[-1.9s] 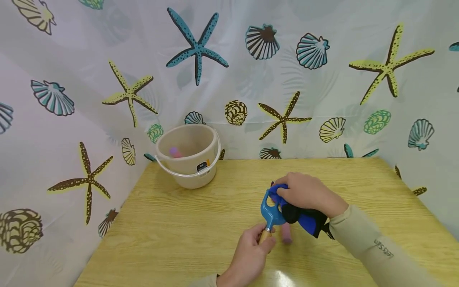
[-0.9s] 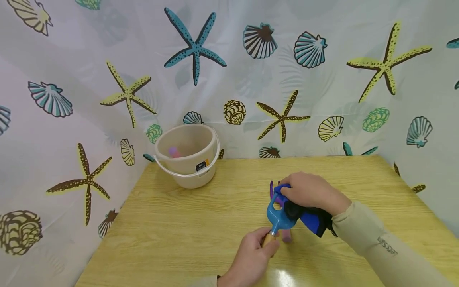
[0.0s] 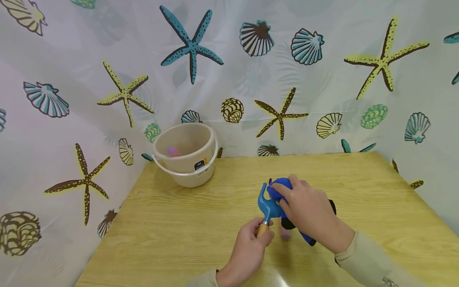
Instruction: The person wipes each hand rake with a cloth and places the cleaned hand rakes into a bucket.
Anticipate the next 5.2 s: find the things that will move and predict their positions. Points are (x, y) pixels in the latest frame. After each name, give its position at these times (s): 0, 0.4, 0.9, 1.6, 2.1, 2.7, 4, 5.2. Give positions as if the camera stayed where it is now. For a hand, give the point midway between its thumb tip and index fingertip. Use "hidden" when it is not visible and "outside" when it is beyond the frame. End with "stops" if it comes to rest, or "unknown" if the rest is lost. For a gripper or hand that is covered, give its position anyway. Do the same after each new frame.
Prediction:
blue hand rake with wooden handle: (267, 219) (257, 217) (258, 214) (263, 219) (267, 223) (273, 226) (259, 210) (261, 213)
blue and black cloth: (292, 207) (277, 221) (282, 214) (287, 209) (280, 214) (301, 212) (290, 210) (287, 223)
left hand: (274, 222) (266, 220) (267, 217) (270, 222) (273, 226) (275, 231) (265, 215) (263, 216)
right hand: (273, 194) (264, 210) (271, 196) (267, 198) (261, 202) (280, 187) (280, 191) (269, 205)

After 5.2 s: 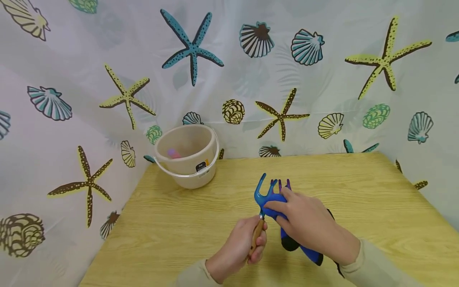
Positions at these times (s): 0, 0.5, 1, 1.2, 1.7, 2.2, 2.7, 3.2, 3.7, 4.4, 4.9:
blue hand rake with wooden handle: (262, 214) (262, 220) (260, 215) (261, 219) (264, 220) (269, 223) (259, 216) (258, 213) (206, 158) (181, 132) (192, 145)
blue and black cloth: (288, 225) (285, 230) (290, 206) (280, 218) (288, 209) (284, 205) (284, 222) (294, 197) (304, 211) (323, 222) (327, 225)
left hand: (264, 218) (265, 221) (263, 219) (265, 220) (265, 224) (270, 227) (262, 218) (259, 215) (208, 163) (178, 132) (191, 142)
right hand: (270, 207) (267, 215) (271, 198) (264, 207) (267, 199) (264, 194) (266, 203) (280, 192) (286, 199) (306, 221) (312, 223)

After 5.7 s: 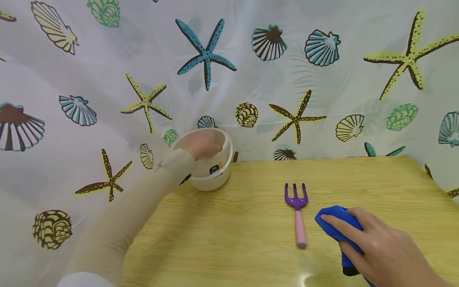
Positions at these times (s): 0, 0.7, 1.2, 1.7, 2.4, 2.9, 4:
purple hand rake with pink handle: (298, 214) (298, 214) (294, 212) (281, 207) (278, 212) (273, 216) (270, 218)
blue and black cloth: (344, 233) (341, 236) (338, 235) (337, 231) (299, 216) (295, 224) (300, 217)
left hand: (219, 150) (290, 222) (295, 227) (286, 216) (282, 222) (280, 224) (277, 229)
right hand: (327, 228) (323, 223) (319, 221) (318, 215) (284, 199) (278, 210) (286, 207)

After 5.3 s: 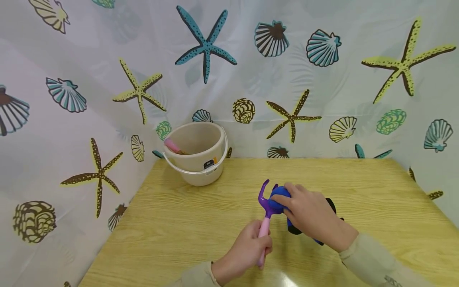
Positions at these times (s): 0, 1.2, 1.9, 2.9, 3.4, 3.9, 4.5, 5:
purple hand rake with pink handle: (267, 220) (274, 227) (273, 227) (273, 225) (270, 225) (269, 223) (271, 222) (274, 227)
blue and black cloth: (293, 208) (291, 206) (293, 229) (299, 227) (295, 231) (303, 230) (291, 223) (294, 227)
left hand: (272, 232) (278, 241) (277, 239) (279, 239) (278, 235) (275, 235) (278, 235) (278, 239)
right hand: (277, 201) (274, 197) (273, 210) (280, 213) (278, 218) (284, 213) (273, 206) (274, 205)

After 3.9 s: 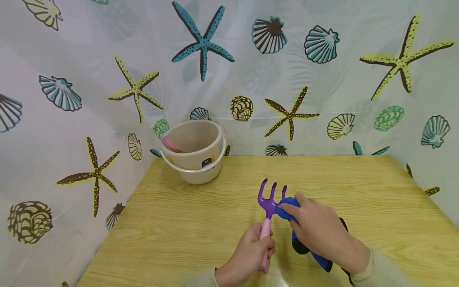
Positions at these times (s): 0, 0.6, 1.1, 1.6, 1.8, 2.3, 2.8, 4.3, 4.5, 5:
blue and black cloth: (301, 228) (289, 221) (292, 225) (296, 223) (290, 220) (302, 220) (297, 218) (312, 209) (311, 199) (299, 226)
right hand: (282, 211) (271, 204) (273, 203) (277, 202) (272, 201) (283, 206) (276, 203) (292, 201) (294, 194) (280, 213)

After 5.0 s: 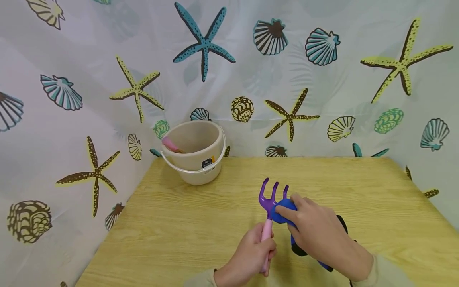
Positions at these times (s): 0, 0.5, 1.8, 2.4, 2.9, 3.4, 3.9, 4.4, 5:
purple hand rake with pink handle: (268, 222) (270, 226) (275, 229) (274, 227) (275, 231) (276, 230) (273, 227) stops
blue and black cloth: (299, 227) (298, 206) (293, 203) (295, 215) (297, 215) (294, 219) (302, 227) (296, 230) (297, 232)
left hand: (276, 235) (276, 241) (278, 245) (279, 241) (280, 244) (280, 246) (278, 242) stops
right hand: (280, 214) (281, 198) (274, 193) (274, 208) (283, 216) (277, 212) (284, 216) (280, 216) (281, 220)

